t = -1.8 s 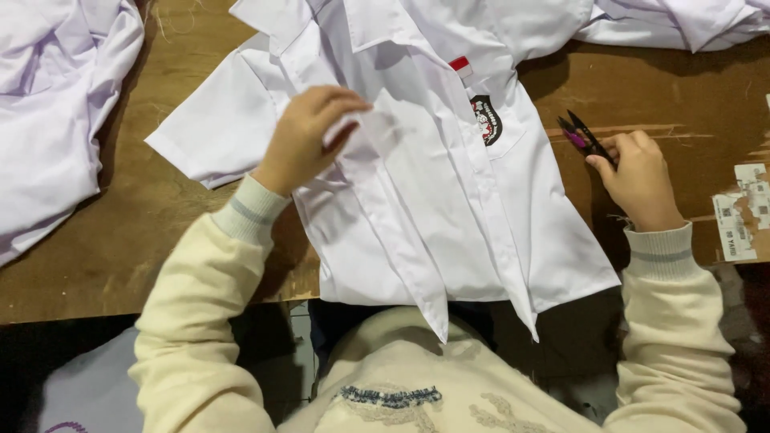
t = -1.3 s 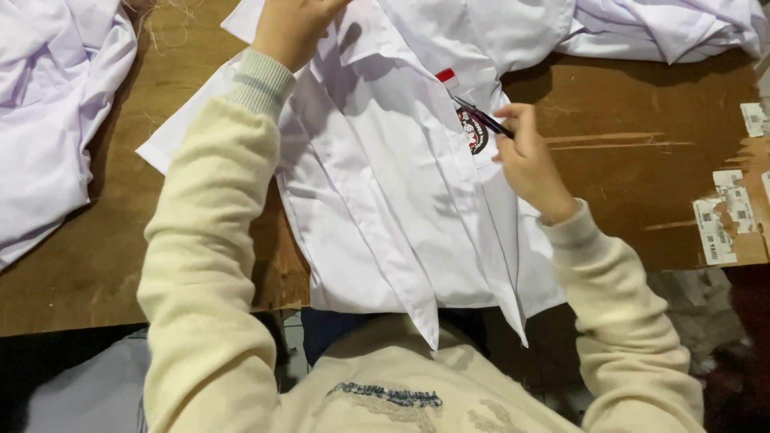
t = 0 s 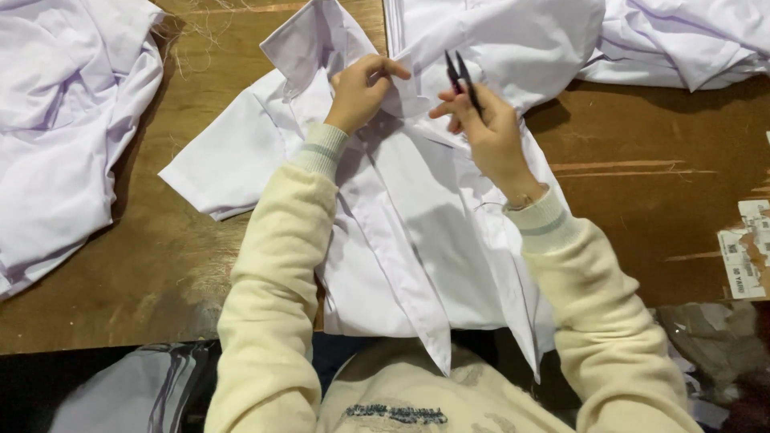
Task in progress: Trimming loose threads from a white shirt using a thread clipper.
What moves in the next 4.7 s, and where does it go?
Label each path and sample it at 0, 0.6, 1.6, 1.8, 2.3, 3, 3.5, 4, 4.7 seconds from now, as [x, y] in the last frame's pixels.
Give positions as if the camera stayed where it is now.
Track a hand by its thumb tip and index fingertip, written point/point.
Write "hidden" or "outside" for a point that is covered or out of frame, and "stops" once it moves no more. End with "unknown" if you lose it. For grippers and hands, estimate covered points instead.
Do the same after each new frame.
black and magenta thread clipper: [463, 84] [430, 133] [434, 130] [430, 126] [427, 121] [425, 118] [425, 119] [425, 119] [481, 102]
left hand: [380, 81]/[406, 76] [377, 90]/[404, 88] [405, 113]/[399, 92] [406, 112]/[397, 92] [403, 107]/[387, 91] [403, 105]/[378, 92] [402, 103]/[379, 90] [402, 104]/[379, 90] [401, 96]/[385, 85]
right hand: [458, 93]/[444, 95] [422, 138]/[425, 121] [425, 133]/[438, 117] [423, 130]/[436, 115] [420, 124]/[433, 110] [418, 123]/[431, 107] [421, 123]/[431, 109] [421, 123]/[431, 110] [466, 101]/[481, 85]

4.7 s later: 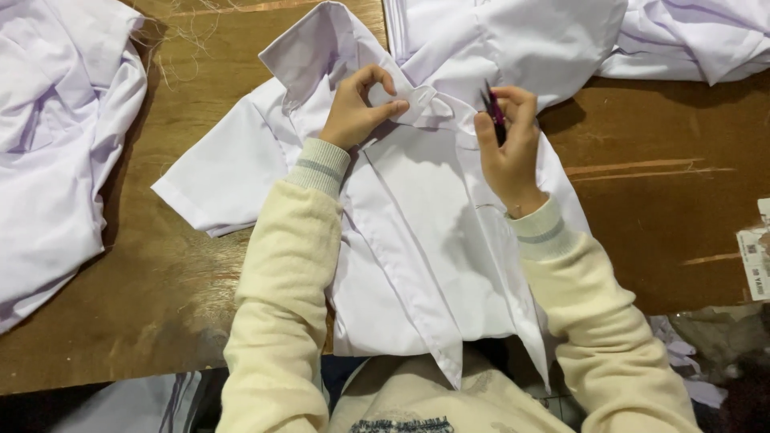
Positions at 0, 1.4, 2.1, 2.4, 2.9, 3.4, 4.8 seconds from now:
black and magenta thread clipper: [494, 113] [523, 135] [501, 133] [486, 139] [499, 131] [502, 125] [493, 141]
left hand: [405, 104]/[388, 94] [458, 127]/[465, 118] [452, 147]/[457, 129] [451, 147]/[456, 131] [453, 147]/[453, 139] [450, 153]/[467, 152] [460, 138]/[475, 111]
right hand: [481, 115]/[495, 95] [499, 153]/[502, 144] [484, 135]/[478, 133] [470, 142]/[476, 151] [483, 136]/[485, 132] [482, 134]/[480, 131] [478, 147]/[480, 127]

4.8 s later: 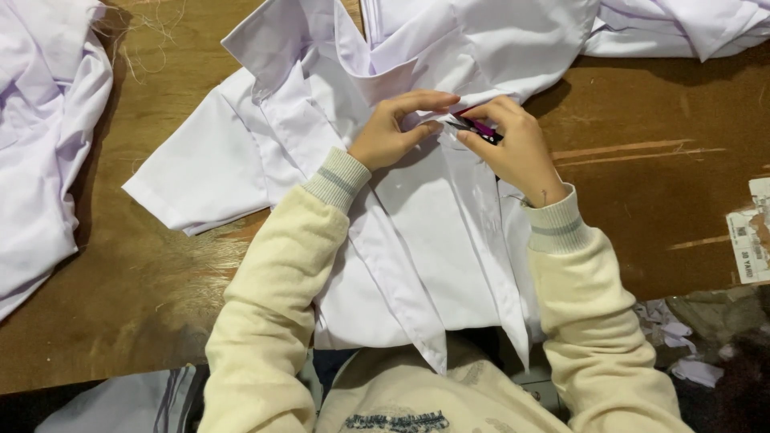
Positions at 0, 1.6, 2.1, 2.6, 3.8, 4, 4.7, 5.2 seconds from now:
black and magenta thread clipper: [476, 129] [530, 86] [529, 92] [485, 120] [467, 129] [463, 129] [474, 122] [488, 127]
left hand: [442, 126]/[456, 98] [317, 12]/outside unknown
right hand: [461, 135]/[463, 114] [518, 89]/[518, 79] [508, 96]/[507, 89] [461, 142]/[465, 122] [450, 144]/[457, 125] [448, 139]/[455, 127] [457, 132]/[460, 131] [471, 149]/[467, 131]

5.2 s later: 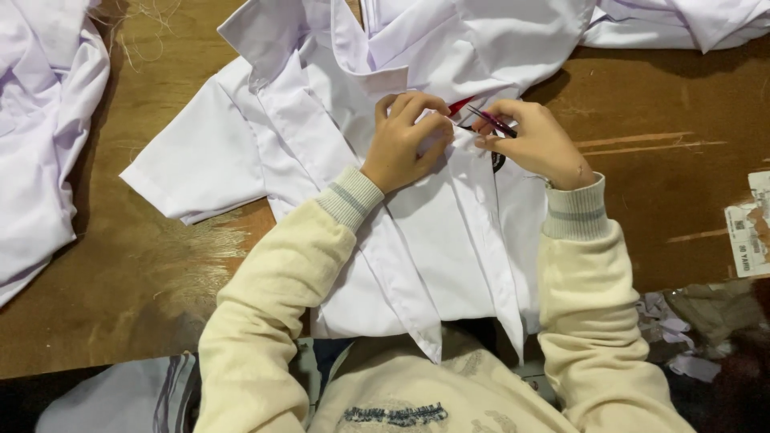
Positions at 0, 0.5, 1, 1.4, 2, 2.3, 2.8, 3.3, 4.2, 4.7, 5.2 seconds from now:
black and magenta thread clipper: [494, 123] [497, 121] [484, 121] [481, 116] [532, 130] [528, 147] [503, 157] [499, 156] [530, 138] [487, 149] [467, 144]
left hand: [448, 134]/[446, 134] [457, 137]/[456, 141] [472, 152]/[474, 151] [474, 155]/[466, 144] [470, 148]/[468, 149] [473, 154]/[471, 149] [471, 150]/[470, 146] [471, 148]/[471, 148] [451, 112]/[455, 111] [430, 99]/[431, 97] [433, 102]/[436, 100]
right hand: [477, 145]/[474, 127] [480, 131]/[479, 122] [475, 136]/[471, 125] [473, 130]/[469, 120] [519, 128]/[512, 125] [509, 147]/[508, 123] [491, 164]/[493, 146] [491, 163]/[492, 149] [514, 136]/[524, 121] [472, 151]/[481, 133] [451, 146]/[464, 133]

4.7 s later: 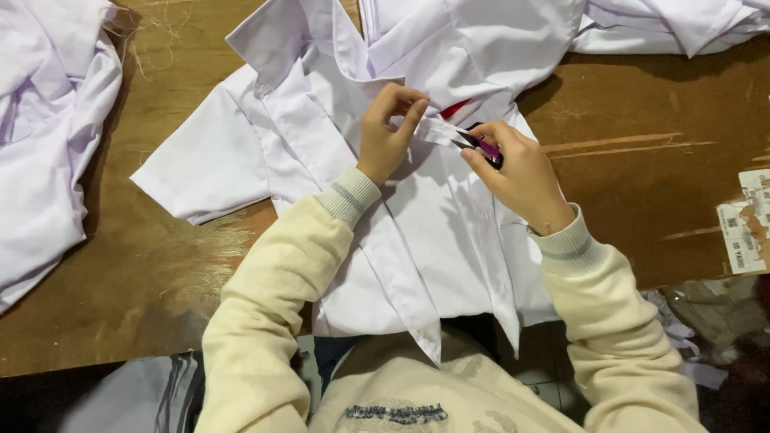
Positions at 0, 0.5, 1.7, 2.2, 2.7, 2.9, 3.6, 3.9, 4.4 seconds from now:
black and magenta thread clipper: [480, 147] [462, 143] [458, 137] [514, 113] [544, 107] [543, 110] [544, 115] [510, 158] [512, 132]
left hand: [425, 100]/[426, 98] [427, 102]/[430, 100] [437, 111]/[439, 111] [349, 40]/[356, 42] outside outside [380, 80]/[388, 50] [417, 110]/[419, 106] [372, 66]/[377, 66]
right hand: [466, 149]/[474, 132] [446, 145]/[458, 132] [446, 137]/[456, 131] [502, 107]/[512, 100] [530, 100]/[541, 93] [530, 102]/[541, 95] [509, 123]/[533, 117] [479, 189]/[505, 163] [477, 156]/[500, 137]

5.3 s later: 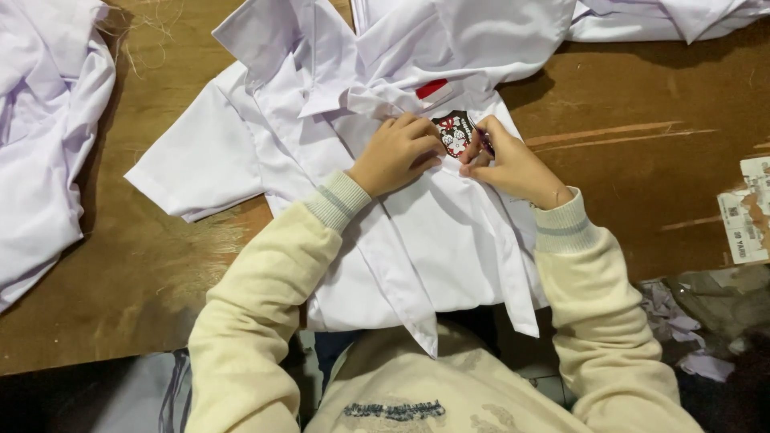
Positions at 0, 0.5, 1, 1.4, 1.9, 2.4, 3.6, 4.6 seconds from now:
black and magenta thread clipper: [485, 141] [484, 156] [470, 169] [492, 167] [503, 179] [493, 180] [486, 180] [450, 148]
left hand: [441, 160]/[435, 153] [435, 157]/[433, 152] [447, 159]/[442, 159] [452, 172]/[449, 167] [457, 186]/[447, 175] [457, 177]/[452, 172] [457, 176]/[451, 170] [428, 114]/[423, 117]
right hand: [466, 171]/[473, 144] [471, 195]/[475, 163] [467, 209]/[468, 173] [481, 191]/[489, 169] [493, 191]/[488, 170] [486, 193]/[478, 176] [480, 188]/[467, 173] [434, 156]/[442, 142]

